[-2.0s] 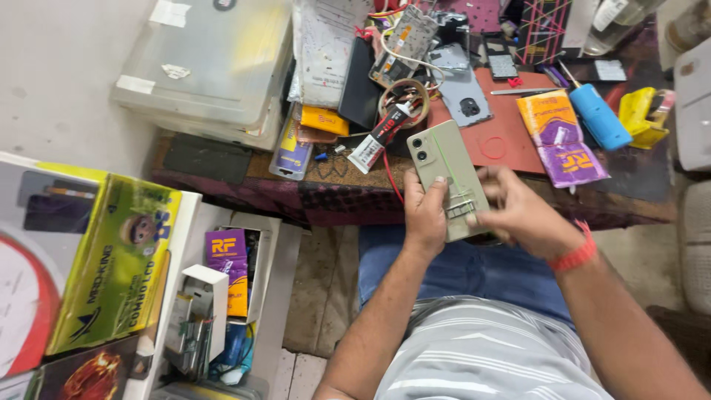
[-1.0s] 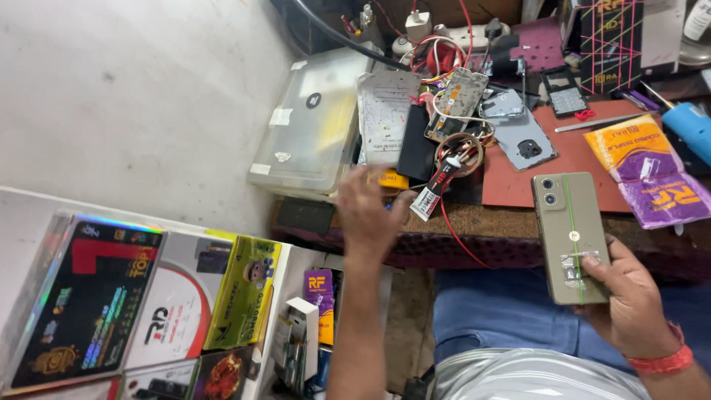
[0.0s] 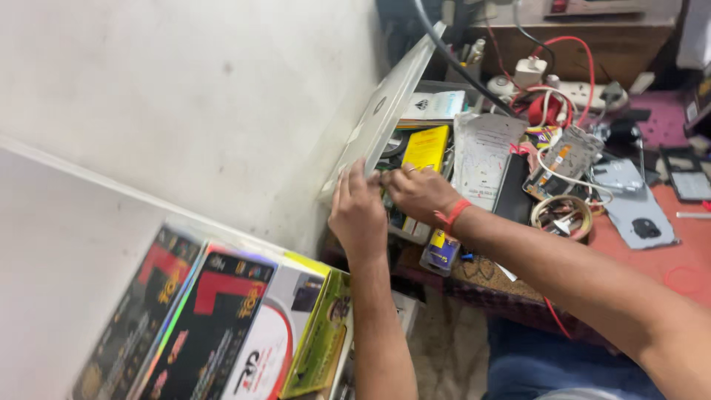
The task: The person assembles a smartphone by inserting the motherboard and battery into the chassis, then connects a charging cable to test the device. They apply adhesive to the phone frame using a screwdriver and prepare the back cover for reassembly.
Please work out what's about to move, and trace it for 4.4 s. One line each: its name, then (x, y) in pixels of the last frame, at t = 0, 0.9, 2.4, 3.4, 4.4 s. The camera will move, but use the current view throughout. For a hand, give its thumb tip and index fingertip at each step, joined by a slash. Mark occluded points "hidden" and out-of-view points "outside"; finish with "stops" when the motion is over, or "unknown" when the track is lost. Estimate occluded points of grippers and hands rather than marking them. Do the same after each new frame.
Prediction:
translucent plastic box lid: (380, 113) (388, 143) stops
phone chassis frame: (617, 169) (617, 169) (612, 303) (623, 282) (611, 296)
left hand: (376, 174)/(360, 160) (670, 243)/(625, 197) (588, 284)/(645, 287) (598, 278)/(641, 289) (572, 263)/(646, 283)
right hand: (395, 189)/(387, 172) outside (680, 350)/(684, 333) (526, 271)/(532, 232) outside

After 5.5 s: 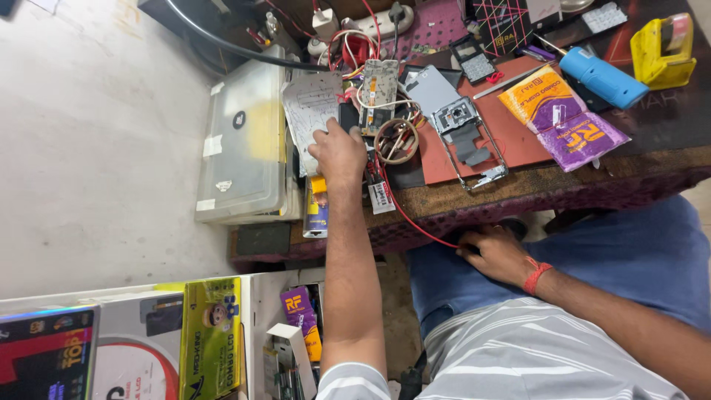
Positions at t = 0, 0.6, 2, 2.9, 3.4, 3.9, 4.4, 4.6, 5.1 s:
black smartphone: (348, 120) (311, 111) (388, 175) (489, 193) (481, 195) (477, 192) (335, 187) (248, 164) (255, 162)
red charging cable: (409, 220) (487, 225) (463, 254) (372, 254) stops
left hand: (358, 131)/(334, 125) (309, 106)/(299, 113) (387, 182)/(379, 175) (442, 204)/(475, 180) (434, 209)/(466, 182) (427, 204)/(463, 177) (313, 191)/(325, 192) (229, 154)/(245, 172) (329, 210)/(330, 211)
right hand: (451, 250)/(453, 241) (637, 313)/(626, 292) (447, 219)/(445, 201) (506, 176)/(490, 151) (472, 170)/(480, 149) (487, 209)/(482, 155) (538, 222)/(509, 214) (524, 251)/(504, 249) (372, 201)/(377, 169)

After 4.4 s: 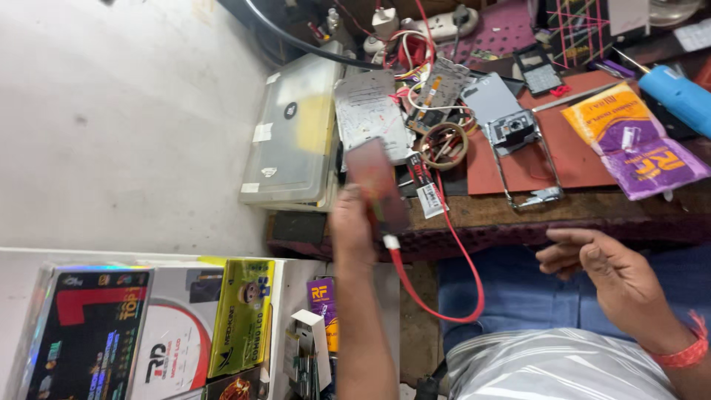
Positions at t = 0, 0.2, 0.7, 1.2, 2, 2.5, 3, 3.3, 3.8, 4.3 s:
black smartphone: (377, 187) (295, 155) (303, 153) stops
black and red glue tube: (425, 186) (425, 186) (419, 180) (473, 156) (595, 266) (592, 269) (591, 272) (591, 271) (565, 246) (545, 219)
small blue glue cap: (377, 210) (377, 210) hidden hidden (538, 250) (534, 260) (537, 263) (536, 264) hidden hidden
blue electric screwdriver tool: (678, 97) (678, 97) (678, 97) (678, 97) (678, 97) (678, 97) (678, 97) (678, 97) (678, 97) (696, 83)
left hand: (355, 188)/(366, 190) (279, 143)/(291, 161) (367, 208)/(367, 208) (374, 211)/(375, 208) (528, 244)/(529, 249) (530, 256)/(525, 258) (533, 258)/(528, 262) (532, 258)/(527, 262) (561, 246)/(584, 246) (539, 222)/(551, 207)
right hand: (590, 250)/(557, 237) (568, 278)/(546, 272) (412, 204)/(421, 173) (458, 162)/(460, 147) (576, 285)/(583, 238) (575, 286)/(572, 246) (572, 288)/(569, 250) (574, 292)/(574, 252) (576, 239)/(580, 217) (670, 80)/(710, 65)

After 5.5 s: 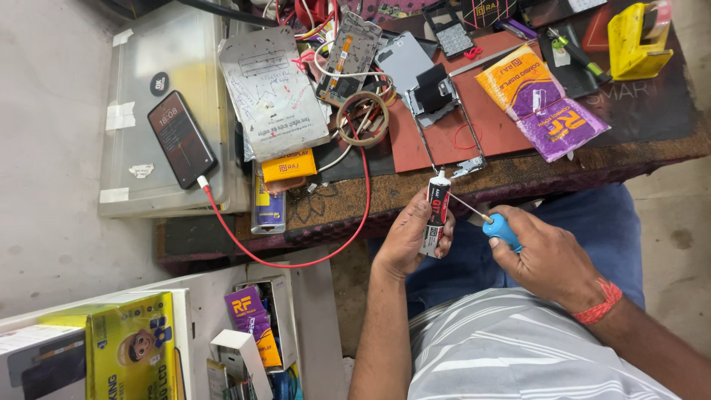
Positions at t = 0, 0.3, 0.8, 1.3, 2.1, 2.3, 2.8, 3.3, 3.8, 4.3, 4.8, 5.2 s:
black and red glue tube: (435, 214) (435, 214) (434, 213) (440, 213) (447, 204) (455, 200) (454, 202) (454, 200) (453, 197) (453, 197) (453, 197) (456, 188)
blue electric screwdriver tool: (502, 231) (504, 231) (501, 234) (517, 220) (544, 219) (541, 229) (546, 225) (550, 224) (543, 227) stops
left hand: (422, 197)/(447, 187) (425, 199)/(447, 183) (427, 200)/(443, 182) (434, 206)/(446, 185) (433, 202)/(454, 190) (449, 205)/(459, 199) (460, 212)/(459, 198) (471, 212)/(456, 193) (468, 208)/(446, 188) (467, 209)/(447, 190) (466, 209)/(445, 191) (454, 200)/(449, 184)
right hand: (495, 240)/(496, 211) (495, 240)/(497, 210) (493, 243)/(495, 213) (507, 230)/(511, 195) (533, 223)/(539, 187) (534, 233)/(535, 198) (535, 232)/(536, 197) (538, 234)/(540, 197) (534, 233)/(538, 197) stops

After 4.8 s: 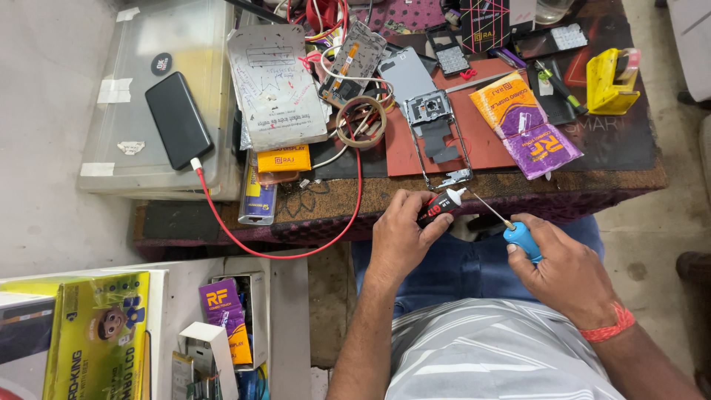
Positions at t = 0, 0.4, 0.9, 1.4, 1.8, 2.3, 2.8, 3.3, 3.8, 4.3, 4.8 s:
black and red glue tube: (439, 207) (442, 198) (443, 199) (436, 222) (438, 223) (438, 213) (441, 213) stops
left hand: (451, 219)/(432, 200) (440, 208)/(437, 194) (441, 209)/(437, 192) (446, 220)/(445, 211) (431, 211)/(447, 202) (452, 227)/(449, 204) (454, 225)/(453, 204) (456, 226)/(455, 208) (460, 228)/(453, 202) (463, 231)/(453, 202) (463, 231)/(456, 209)

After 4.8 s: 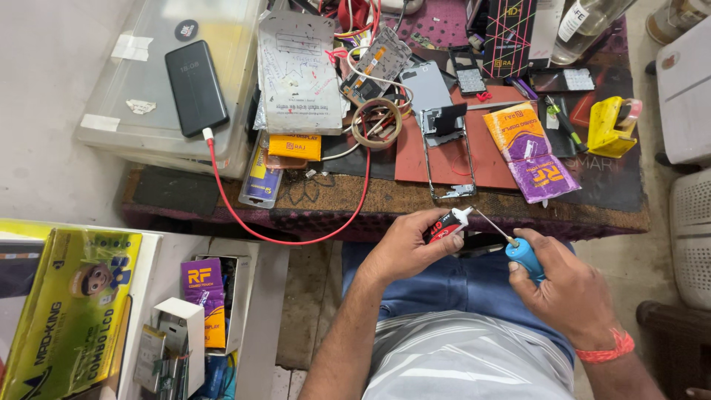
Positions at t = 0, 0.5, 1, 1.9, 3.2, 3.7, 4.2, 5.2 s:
black and red glue tube: (444, 228) (442, 241) (446, 236) (453, 228) (454, 210) (443, 250) (437, 251) (400, 222)
blue electric screwdriver tool: (524, 257) (520, 259) (526, 258) (533, 259) (526, 260) (526, 258) (524, 262) (470, 103)
left hand: (461, 244)/(455, 222) (442, 221)/(456, 228) (446, 225)/(460, 226) (463, 240)/(464, 211) (458, 228)/(455, 188) (438, 218)/(461, 225) (433, 212)/(459, 229) (384, 194)/(409, 182)
right hand: (514, 266)/(520, 231) (512, 264)/(516, 228) (518, 265)/(523, 229) (522, 266)/(527, 230) (519, 264)/(525, 232) (515, 267)/(518, 234) (513, 268)/(516, 234) (445, 138)/(451, 113)

